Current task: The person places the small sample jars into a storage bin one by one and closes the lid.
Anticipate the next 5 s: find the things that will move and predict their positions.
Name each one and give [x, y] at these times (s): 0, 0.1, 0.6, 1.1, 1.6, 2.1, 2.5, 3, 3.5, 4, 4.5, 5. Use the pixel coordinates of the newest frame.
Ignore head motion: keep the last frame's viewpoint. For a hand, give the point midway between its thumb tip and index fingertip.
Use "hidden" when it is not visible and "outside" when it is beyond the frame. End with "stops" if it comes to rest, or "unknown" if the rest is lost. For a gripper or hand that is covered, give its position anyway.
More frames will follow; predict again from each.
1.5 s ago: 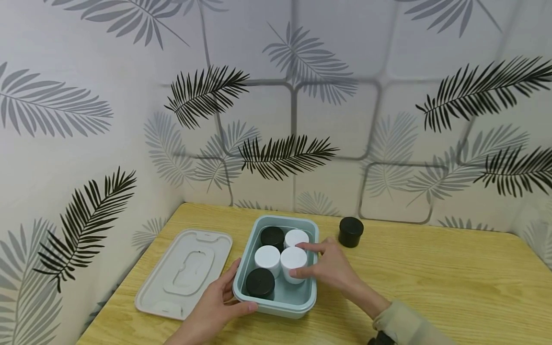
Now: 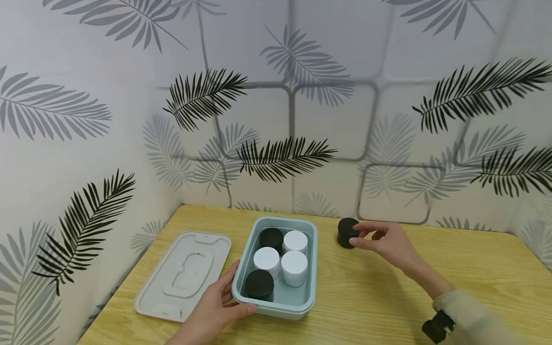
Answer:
small black jar: [348, 233] [348, 233] [348, 233] [349, 233] [348, 233] [348, 241] [342, 251] [325, 253] [298, 274] [293, 284] stops
right hand: [348, 230] [353, 228] [354, 224] [347, 223] [345, 224] [343, 232] [337, 243] [321, 243] [297, 260] [292, 271] stops

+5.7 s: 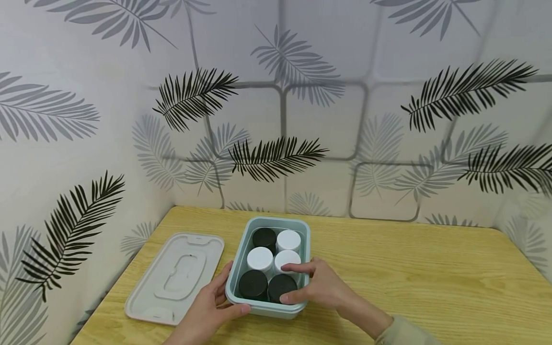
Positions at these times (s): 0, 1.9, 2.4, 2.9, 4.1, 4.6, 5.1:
left hand: [246, 270] [142, 291] [139, 296] [140, 290] [144, 292] [138, 301] unknown

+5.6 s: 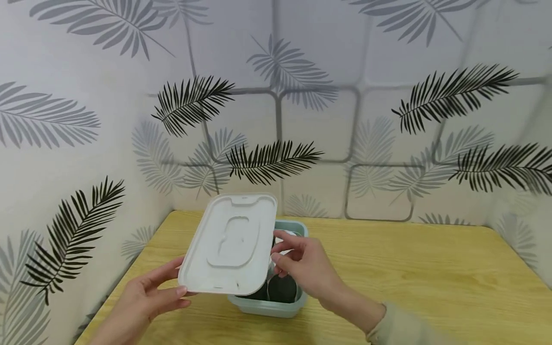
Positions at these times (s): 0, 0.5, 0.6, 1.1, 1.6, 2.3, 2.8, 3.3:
white plastic bin lid: [231, 242] [260, 227] [266, 225] [278, 208] [281, 211] [268, 241] [270, 255] [270, 259]
left hand: [197, 263] [228, 247] [234, 243] [242, 218] [239, 205] [242, 242] [247, 254] [246, 257]
right hand: [272, 238] [299, 214] [304, 211] [314, 202] [316, 196] [302, 239] [304, 250] [303, 254]

